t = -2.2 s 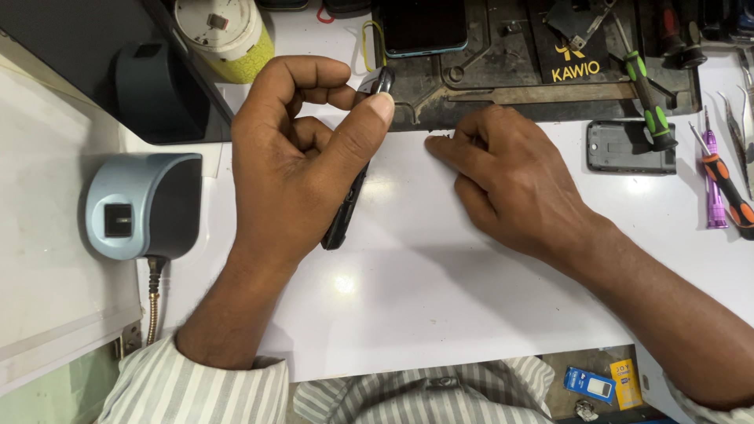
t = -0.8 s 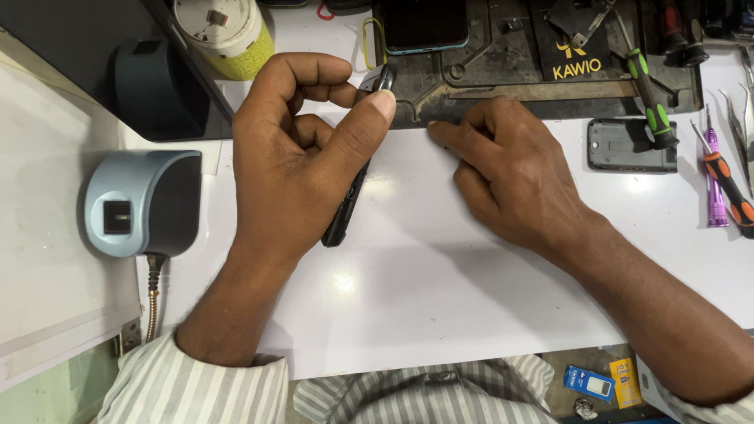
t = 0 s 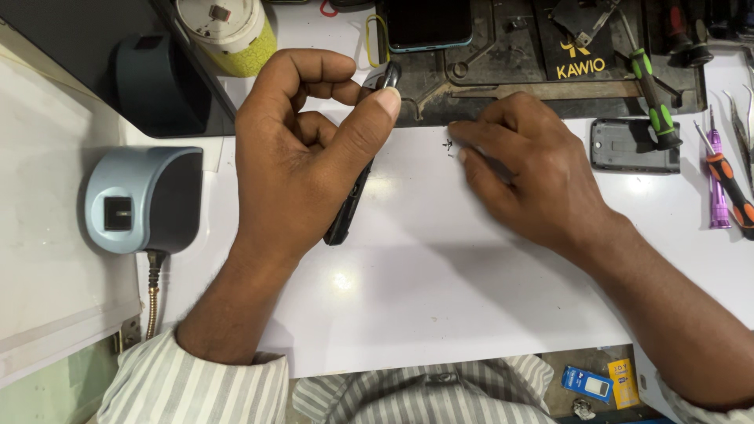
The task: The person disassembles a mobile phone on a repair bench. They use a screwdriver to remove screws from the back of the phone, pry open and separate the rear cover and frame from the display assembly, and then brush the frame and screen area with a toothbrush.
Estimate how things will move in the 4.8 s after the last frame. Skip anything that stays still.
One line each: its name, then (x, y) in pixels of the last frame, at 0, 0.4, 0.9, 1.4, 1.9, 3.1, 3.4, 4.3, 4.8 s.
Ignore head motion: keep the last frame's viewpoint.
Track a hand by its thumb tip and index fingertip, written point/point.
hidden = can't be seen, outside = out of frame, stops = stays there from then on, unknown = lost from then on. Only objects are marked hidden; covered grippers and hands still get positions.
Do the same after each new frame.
tiny black screw: (451, 155) (451, 155) (451, 155) (451, 155) (451, 155) (472, 71) hidden hidden hidden
right hand: (470, 156)/(460, 131) (450, 154)/(454, 144) (467, 121)/(478, 122) (476, 66)/(479, 67) (469, 154)/(467, 142) (483, 71)/(488, 60) (488, 74)/(501, 73) (491, 74)/(498, 66) (474, 63)/(475, 56)

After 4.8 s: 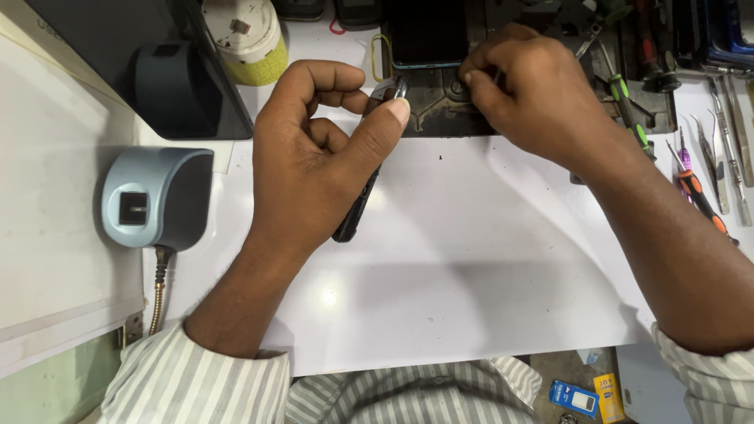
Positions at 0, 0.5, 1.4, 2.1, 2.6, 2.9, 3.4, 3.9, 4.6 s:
black phone with open back: (370, 177) (370, 178) (376, 170) (396, 177) (386, 181) (378, 182) (387, 192) (411, 187) (431, 180)
left hand: (395, 116)/(363, 84) (395, 117)/(364, 88) (390, 119)/(372, 73) (376, 146)/(402, 68) (369, 142)/(392, 75) (354, 145)/(381, 100) (369, 174)/(400, 115) (420, 188)/(413, 100) (392, 148)/(410, 96)
right hand: (474, 79)/(475, 73) (445, 165)/(447, 156) (509, 99)/(517, 113) (430, 246)/(414, 198) (423, 240)/(403, 203) (413, 252)/(401, 219) (411, 252)/(397, 218) (416, 264)/(402, 190) (441, 245)/(423, 186)

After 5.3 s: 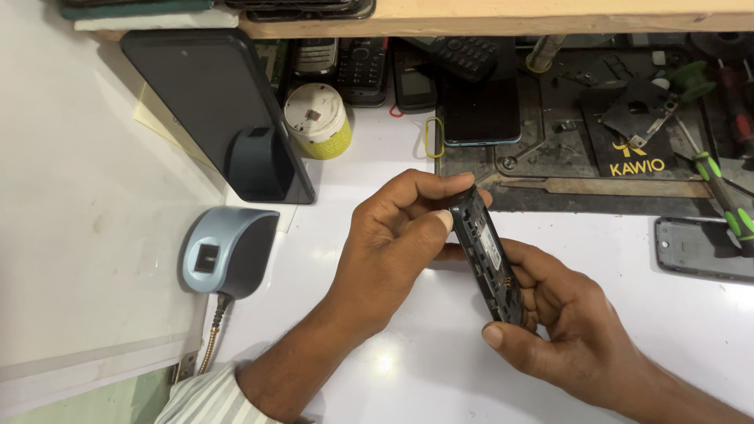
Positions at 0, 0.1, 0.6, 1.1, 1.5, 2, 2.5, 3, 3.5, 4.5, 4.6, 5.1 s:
black phone with open back: (488, 258) (488, 258) (487, 254) (443, 261) (432, 259) (440, 258) (450, 257) (463, 252) (437, 225) (448, 243) (449, 244) (441, 235)
flat metal pry tool: outside outside outside outside outside outside outside (660, 304) (558, 327) (570, 390) (574, 378) (562, 382)
left hand: (441, 223)/(470, 187) (441, 223)/(470, 187) (443, 220)/(465, 180) (421, 201)/(461, 186) (412, 188)/(468, 207) (426, 195)/(470, 210) (468, 230)/(475, 206) (491, 236)/(497, 196) (457, 208)/(459, 176) (493, 259)/(461, 211) (492, 262)/(462, 210) (484, 241)/(458, 205)
right hand: (488, 333)/(488, 257) (487, 334)/(484, 257) (491, 329)/(481, 255) (498, 289)/(487, 289) (600, 270)/(601, 259) outside outside outside (508, 274)/(492, 278) (482, 330)/(464, 335) (484, 330)/(471, 324) (501, 312)/(482, 315)

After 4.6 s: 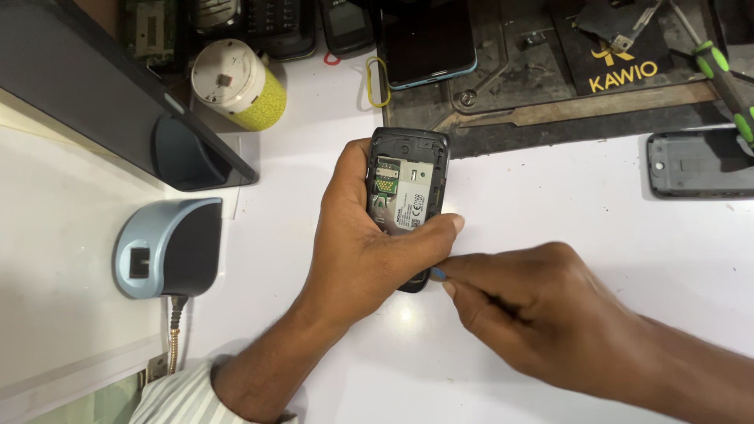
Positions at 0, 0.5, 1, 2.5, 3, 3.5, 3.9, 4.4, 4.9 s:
black phone with open back: (405, 206) (396, 197) (379, 194) (371, 174) (391, 188) (404, 195) (415, 205) (425, 210) (431, 227)
flat metal pry tool: (554, 330) (544, 335) (552, 142) (539, 277) (544, 308) (546, 316) (549, 322) (572, 303) (573, 297)
left hand: (453, 220)/(416, 166) (441, 197)/(412, 161) (402, 190)/(417, 153) (413, 171)/(393, 139) (434, 185)/(406, 149) (447, 206)/(412, 164) (454, 218)/(425, 171) (467, 224)/(432, 179) (449, 234)/(435, 163)
right hand: (456, 292)/(444, 286) (474, 270)/(456, 275) (673, 58)/(639, 94) (486, 238)/(464, 240) (488, 277)/(460, 273) (468, 288)/(450, 283) (479, 286)/(461, 295) (466, 284)/(461, 283) (488, 251)/(475, 272)

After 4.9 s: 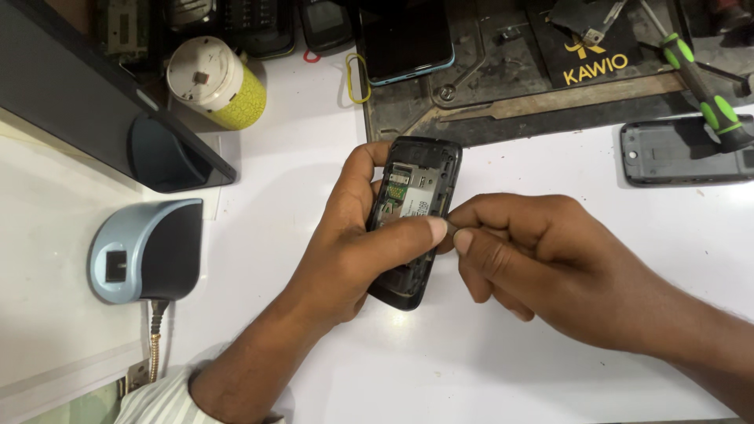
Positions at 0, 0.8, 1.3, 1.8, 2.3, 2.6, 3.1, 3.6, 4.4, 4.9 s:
black phone with open back: (413, 220) (406, 210) (407, 214) (411, 205) (413, 206) (413, 207) (415, 210) (414, 210) stops
flat metal pry tool: (554, 284) (548, 290) (544, 307) (552, 311) (550, 305) (550, 304) (559, 285) (564, 290) (578, 276) (571, 281)
left hand: (431, 226)/(417, 157) (436, 250)/(409, 128) (418, 215)/(418, 152) (432, 261)/(406, 131) (429, 263)/(403, 128) (433, 263)/(410, 129) (429, 268)/(416, 133) (426, 270)/(415, 131) (417, 275)/(417, 142) (406, 267)/(414, 134)
right hand: (471, 243)/(460, 265) (461, 235)/(446, 251) (454, 262)/(422, 269) (449, 256)/(430, 262) (460, 256)/(440, 266) (452, 261)/(438, 256) (462, 231)/(437, 240) (474, 226)/(453, 245) (484, 212)/(459, 223) (477, 225)/(447, 238)

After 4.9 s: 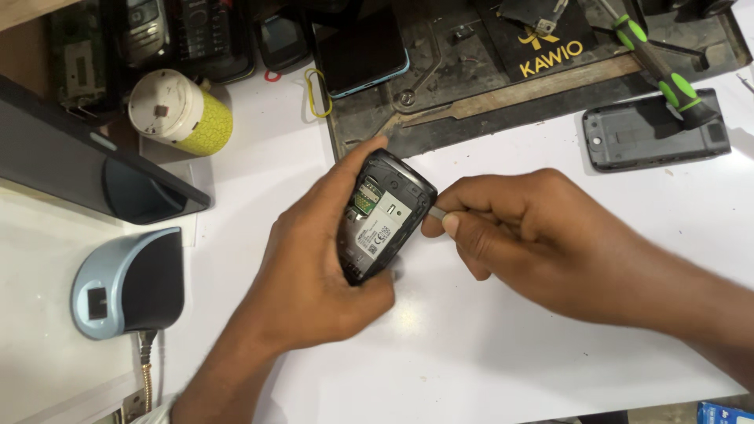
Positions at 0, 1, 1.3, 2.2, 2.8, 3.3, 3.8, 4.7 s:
flat metal pry tool: (549, 271) (538, 279) (541, 283) (536, 289) (535, 293) (534, 284) (531, 286) (541, 287)
left hand: (384, 273)/(378, 140) (417, 232)/(374, 145) (425, 235)/(376, 152) (419, 244)/(373, 156) (420, 243)/(375, 156) (415, 237)/(377, 151) (413, 241)/(384, 158) (419, 244)/(383, 163)
right hand: (451, 224)/(425, 240) (451, 240)/(438, 241) (452, 247)/(441, 264) (451, 259)/(435, 263) (447, 257)/(439, 263) (442, 248)/(430, 265) (441, 252)/(412, 263) (451, 257)/(436, 244)

